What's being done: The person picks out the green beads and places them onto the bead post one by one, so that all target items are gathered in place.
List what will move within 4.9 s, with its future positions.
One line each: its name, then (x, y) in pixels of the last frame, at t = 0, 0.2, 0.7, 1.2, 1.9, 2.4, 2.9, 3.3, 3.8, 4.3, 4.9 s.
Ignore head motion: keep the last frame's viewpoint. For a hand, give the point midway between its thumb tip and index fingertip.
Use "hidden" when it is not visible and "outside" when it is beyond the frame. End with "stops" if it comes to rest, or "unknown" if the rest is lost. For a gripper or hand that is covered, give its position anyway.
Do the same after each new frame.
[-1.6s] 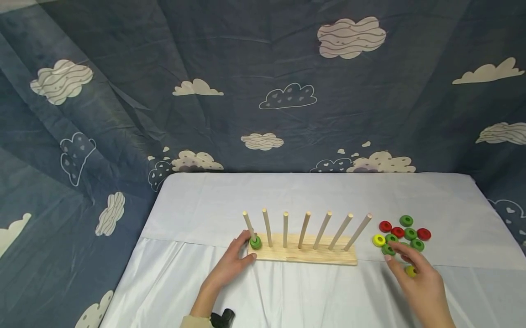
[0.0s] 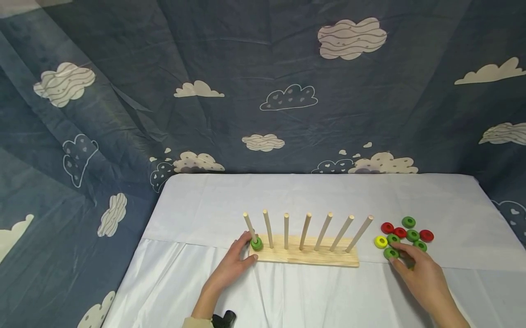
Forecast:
green wooden ring bead: (391, 253) (390, 254) (388, 257) (389, 255) (392, 247) (394, 239) (399, 227) (402, 215) (397, 205) (384, 198) (360, 194)
right hand: (397, 252) (397, 253) (394, 257) (394, 256) (398, 247) (399, 237) (402, 225) (405, 213) (400, 205) (387, 200) (367, 197)

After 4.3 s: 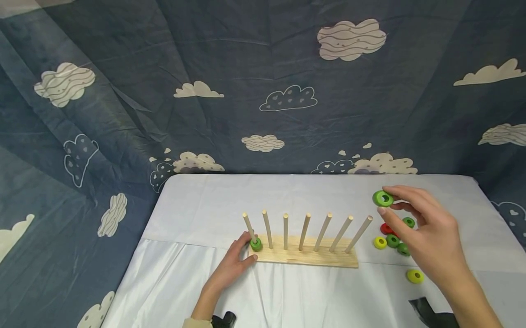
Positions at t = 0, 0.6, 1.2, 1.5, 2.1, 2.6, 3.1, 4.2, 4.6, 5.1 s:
green wooden ring bead: (383, 199) (360, 194) (336, 193) (323, 191) (299, 192) (277, 194) (256, 203) (244, 214) stops
right hand: (387, 201) (366, 197) (342, 198) (330, 196) (306, 197) (283, 198) (263, 206) (252, 216) stops

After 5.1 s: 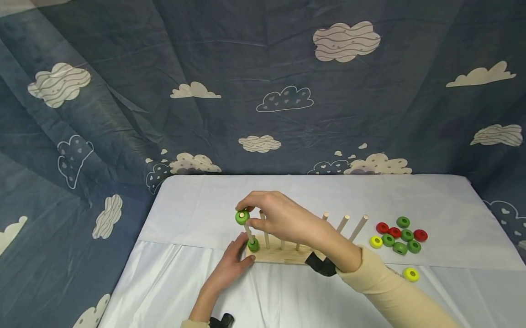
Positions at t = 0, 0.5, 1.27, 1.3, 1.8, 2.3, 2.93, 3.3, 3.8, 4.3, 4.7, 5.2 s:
green wooden ring bead: (242, 217) (252, 241) stops
right hand: (251, 217) (257, 211) (284, 233) (285, 234) (299, 255) (320, 266) (350, 265) (375, 260) (396, 255) (406, 250) stops

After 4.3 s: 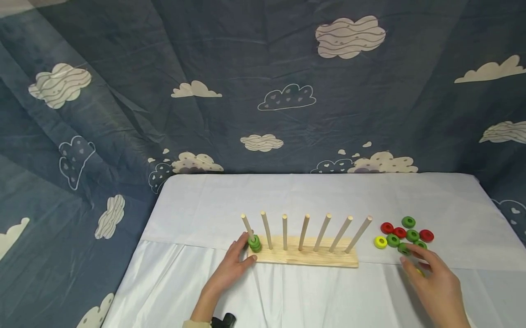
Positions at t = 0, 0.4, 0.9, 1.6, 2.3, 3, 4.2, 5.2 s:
green wooden ring bead: (404, 249) (404, 248) (405, 247) (402, 252) (403, 255) (405, 253) (401, 232) (391, 213)
right hand: (411, 251) (412, 250) (412, 249) (407, 251) (411, 254) (413, 252) (407, 228) (396, 211)

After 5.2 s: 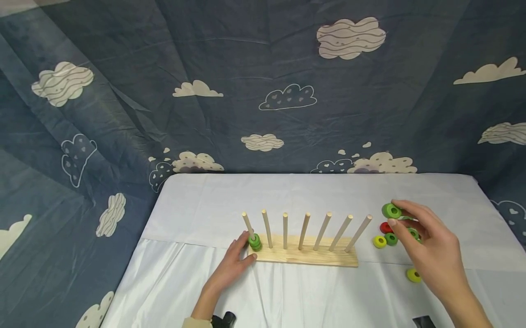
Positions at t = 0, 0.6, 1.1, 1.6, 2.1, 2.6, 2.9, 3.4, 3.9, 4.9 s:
green wooden ring bead: (391, 211) (383, 200) (369, 196) (348, 194) (328, 195) (305, 196) (294, 195) (279, 194) (263, 198) (244, 210)
right hand: (396, 211) (386, 200) (373, 198) (352, 199) (334, 201) (312, 201) (301, 199) (286, 198) (271, 201) (251, 212)

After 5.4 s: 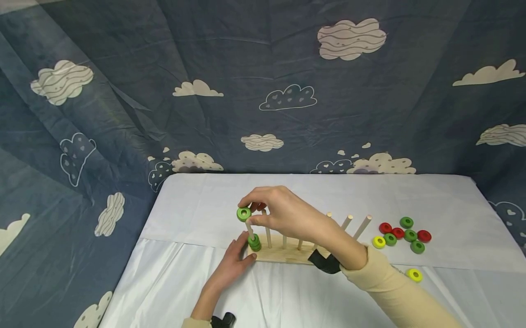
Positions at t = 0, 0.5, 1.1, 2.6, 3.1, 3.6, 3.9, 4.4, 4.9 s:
green wooden ring bead: (244, 214) (244, 216) (244, 216) (253, 237) stops
right hand: (252, 216) (252, 218) (252, 217) (274, 232) (290, 251) (314, 259) (333, 259) (365, 255) (403, 245)

